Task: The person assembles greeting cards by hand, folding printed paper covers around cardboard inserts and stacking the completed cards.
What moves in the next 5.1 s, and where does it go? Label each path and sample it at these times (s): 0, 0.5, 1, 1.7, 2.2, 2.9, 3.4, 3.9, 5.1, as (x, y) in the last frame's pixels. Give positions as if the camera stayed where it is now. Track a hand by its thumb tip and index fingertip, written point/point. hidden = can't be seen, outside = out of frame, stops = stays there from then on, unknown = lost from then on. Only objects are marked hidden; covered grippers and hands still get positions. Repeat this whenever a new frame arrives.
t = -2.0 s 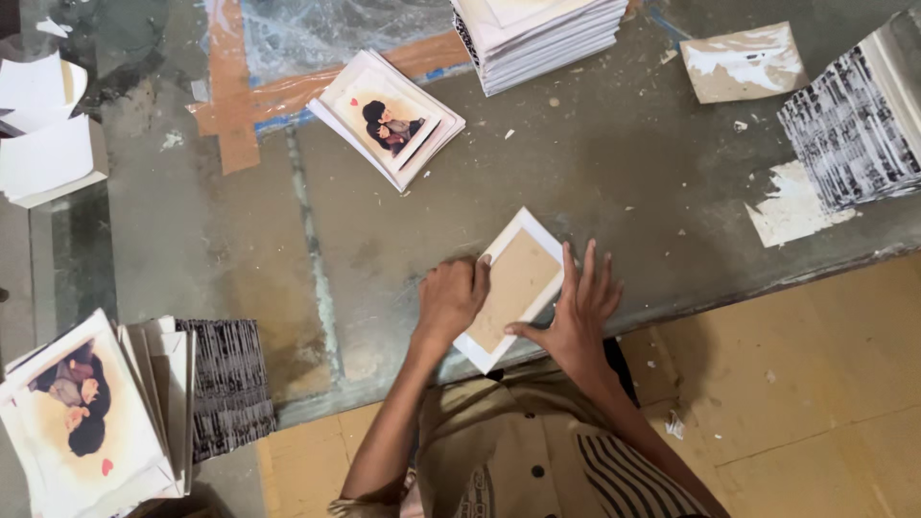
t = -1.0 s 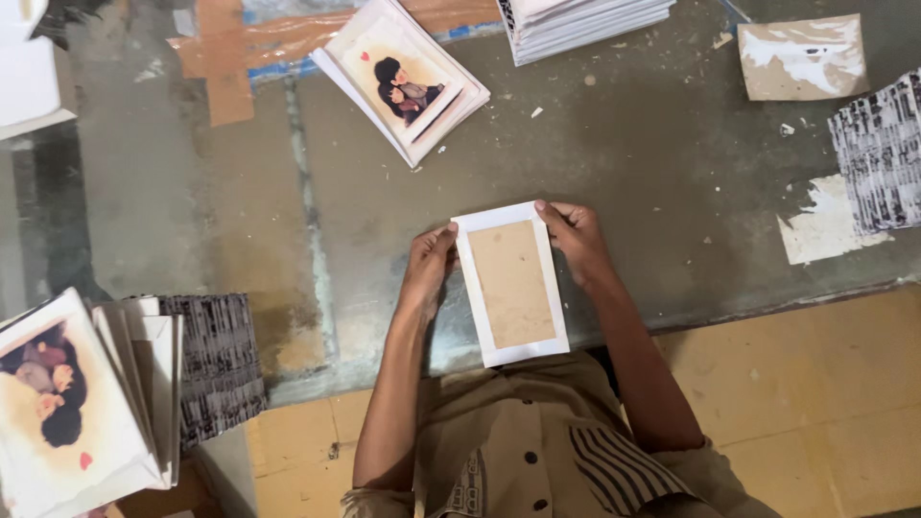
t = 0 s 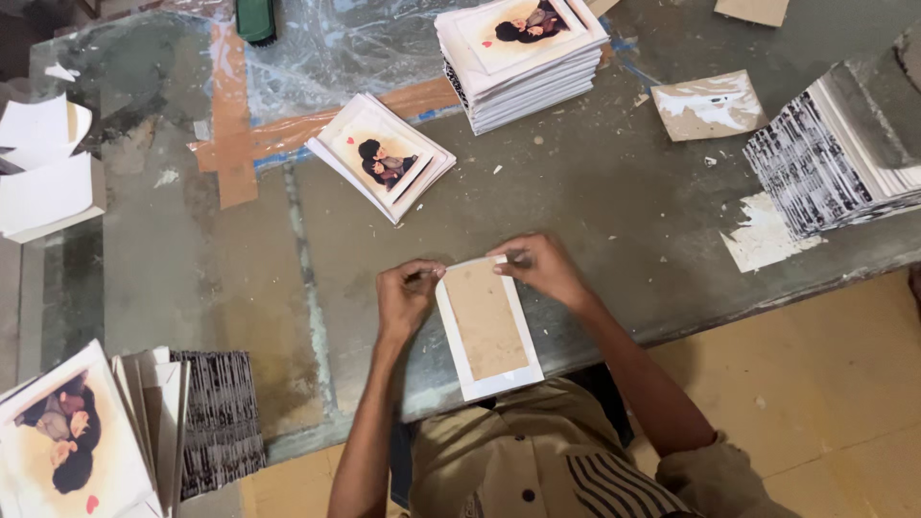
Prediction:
white-edged couple-print card with cardboard insert: (488, 328) (490, 321) (486, 316) (479, 321) (477, 320) (489, 322) (495, 211) (479, 286) (471, 291)
left hand: (440, 270)/(439, 266) (463, 287)/(466, 257) (451, 292)/(463, 265) (469, 207)/(452, 180) (458, 177)/(427, 155) (501, 237)/(480, 241) (440, 269)/(440, 232) (423, 254)/(449, 252) (434, 270)/(439, 252)
right hand: (495, 267)/(492, 256) (493, 269)/(491, 257) (479, 297)/(473, 253) (469, 327)/(478, 260) (463, 323)/(504, 234) (475, 354)/(528, 261) (552, 277)/(581, 231) (527, 224)/(500, 242) (494, 245)/(484, 241)

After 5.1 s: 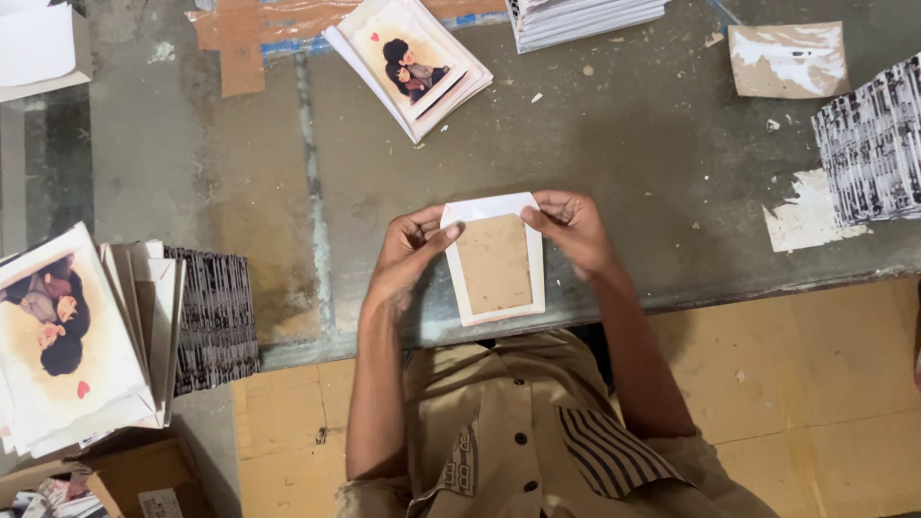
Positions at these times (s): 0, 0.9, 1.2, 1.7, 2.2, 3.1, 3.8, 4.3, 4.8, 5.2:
white-edged couple-print card with cardboard insert: (494, 259) (498, 283) (492, 285) (487, 282) (486, 283) (487, 291) outside (70, 317) (69, 345) (69, 345)
left hand: (458, 232)/(465, 213) (481, 265)/(477, 220) (477, 264)/(483, 234) (414, 106)/(391, 68) (515, 194)/(507, 143) (516, 215)/(490, 212) outside (99, 369)/(42, 348) (352, 203)/(335, 173) (476, 100)/(455, 83)
right hand: (525, 213)/(514, 207) (517, 238)/(515, 230) (493, 286)/(491, 223) (484, 300)/(490, 233) (478, 299)/(524, 219) (484, 326)/(551, 254) (560, 274)/(558, 293) (569, 267)/(566, 291) (564, 306)/(567, 288) (539, 287)/(587, 260)

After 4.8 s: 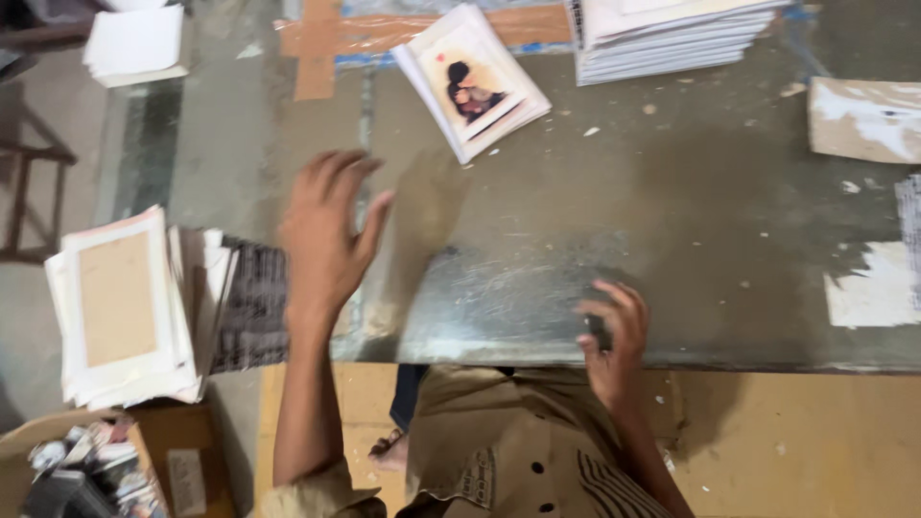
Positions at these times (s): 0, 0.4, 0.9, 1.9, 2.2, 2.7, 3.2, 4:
white-edged couple-print card with cardboard insert: (465, 81) (452, 73) (452, 67) (530, 199) (503, 316) (502, 281) (505, 252) (508, 263)
left hand: (381, 206)/(368, 175) (520, 111)/(500, 91) (515, 111)/(509, 97) (426, 143)/(441, 136) (449, 237)/(453, 244) (467, 264)/(493, 236) (482, 237)/(493, 214) (508, 222)/(490, 227)
right hand: (579, 332)/(584, 314) (556, 309)/(609, 289) (557, 312)/(590, 293) (603, 284)/(689, 245) (547, 319)/(542, 295) (540, 257)/(535, 233) (508, 249)/(505, 210) (510, 289)/(585, 208)

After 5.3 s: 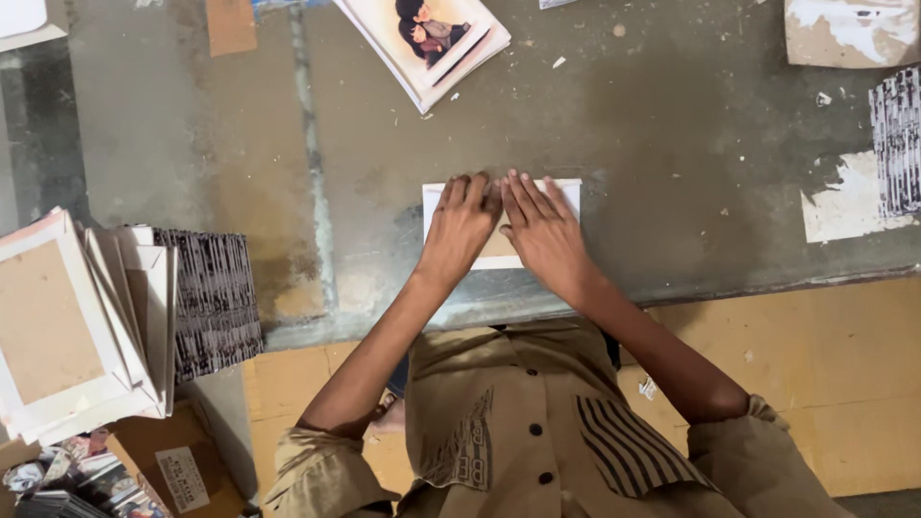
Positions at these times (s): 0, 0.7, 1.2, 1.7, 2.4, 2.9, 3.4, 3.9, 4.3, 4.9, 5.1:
white-edged couple-print card with cardboard insert: (501, 226) (493, 235) (517, 245) (518, 236) (511, 246) (507, 250) (505, 244) (503, 238) (506, 250) stops
left hand: (484, 215)/(493, 186) (487, 187)/(469, 181) (471, 177)/(491, 195) (459, 159)/(479, 180) (478, 179)/(480, 175) (496, 210)/(499, 170) (491, 204)/(500, 180) (475, 97)/(487, 115) (539, 147)/(533, 96) (594, 162)/(597, 128) (532, 110)/(534, 129)
right hand: (505, 231)/(510, 186) (502, 287)/(538, 176) (564, 184)/(537, 190) (560, 161)/(542, 175) (547, 193)/(528, 173) (538, 189)/(538, 178) (527, 223)/(528, 173) (517, 226)/(526, 176) (516, 232)/(534, 184) (515, 219)/(597, 169) (503, 275)/(582, 204)

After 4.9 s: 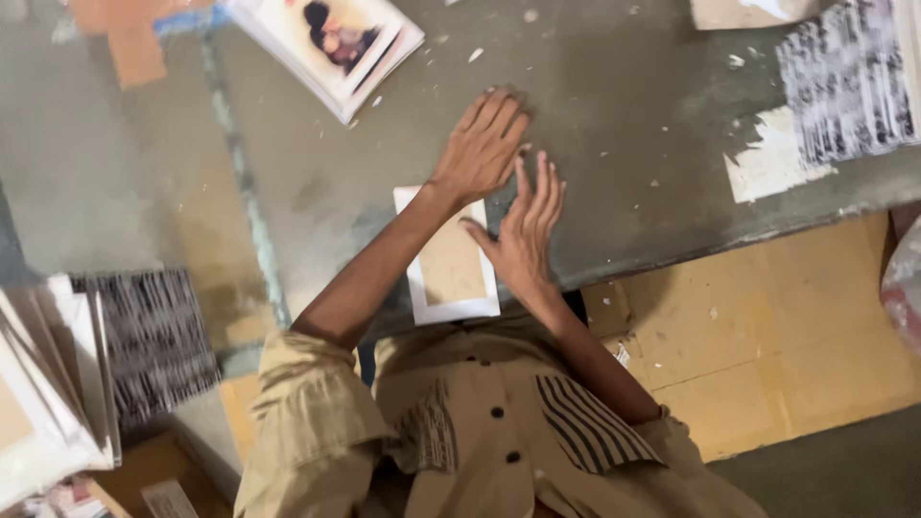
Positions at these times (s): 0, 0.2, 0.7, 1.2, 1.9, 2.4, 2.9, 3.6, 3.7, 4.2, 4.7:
white-edged couple-print card with cardboard insert: (448, 255) (447, 260) (448, 264) (455, 205) (459, 245) (456, 255) (453, 256) (457, 267) (454, 266) (445, 261) (444, 264)
left hand: (525, 156)/(520, 121) (451, 115)/(459, 132) (440, 201)/(428, 208) (435, 272)/(436, 239) (393, 222)/(413, 227) (411, 229)/(413, 220) (389, 220)/(423, 230) (400, 260)/(413, 235) (398, 250)/(412, 231) (393, 222)/(401, 208) (420, 243)/(417, 207)
right hand: (457, 228)/(525, 165) (455, 288)/(518, 202) (478, 281)/(550, 226) (509, 173)/(497, 149) (504, 180)/(485, 192) (482, 204)/(478, 199) (480, 210)/(476, 204) (480, 209)/(476, 204) (478, 208)/(473, 205) (465, 215)/(459, 202) (442, 267)/(431, 196)

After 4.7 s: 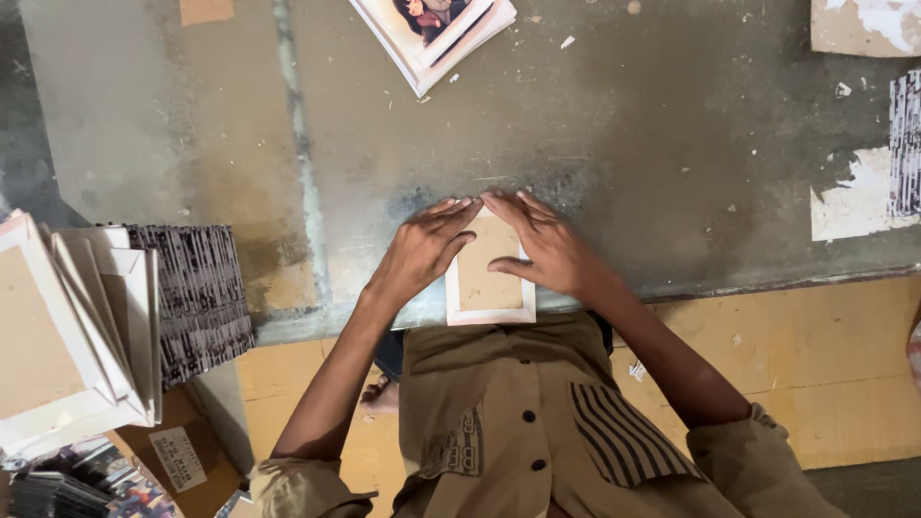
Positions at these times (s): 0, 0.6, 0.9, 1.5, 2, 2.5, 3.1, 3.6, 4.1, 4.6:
white-edged couple-print card with cardboard insert: (489, 265) (491, 263) (489, 272) (471, 271) (477, 267) outside (35, 346) stops
white-edged couple-print card with cardboard insert: (429, 14) (429, 14) (429, 14) (429, 14) (429, 14) (429, 14) (429, 14) (429, 14) outside (501, 63)
left hand: (470, 239)/(473, 203) (454, 130)/(479, 117) (523, 167)/(516, 116) (573, 167)/(563, 125) (509, 189)/(477, 195) (62, 373)/outside (306, 312)/(249, 250) (410, 120)/(414, 92) (410, 56)/(409, 48) (433, 51)/(417, 11)
right hand: (490, 268)/(493, 195) (487, 264)/(489, 215) (487, 275)/(496, 227) (475, 278)/(555, 211) (474, 326)/(538, 239) (485, 307)/(539, 251) (495, 301)/(528, 258) (499, 296)/(516, 264) (505, 293)/(513, 267) (506, 297)/(514, 273)

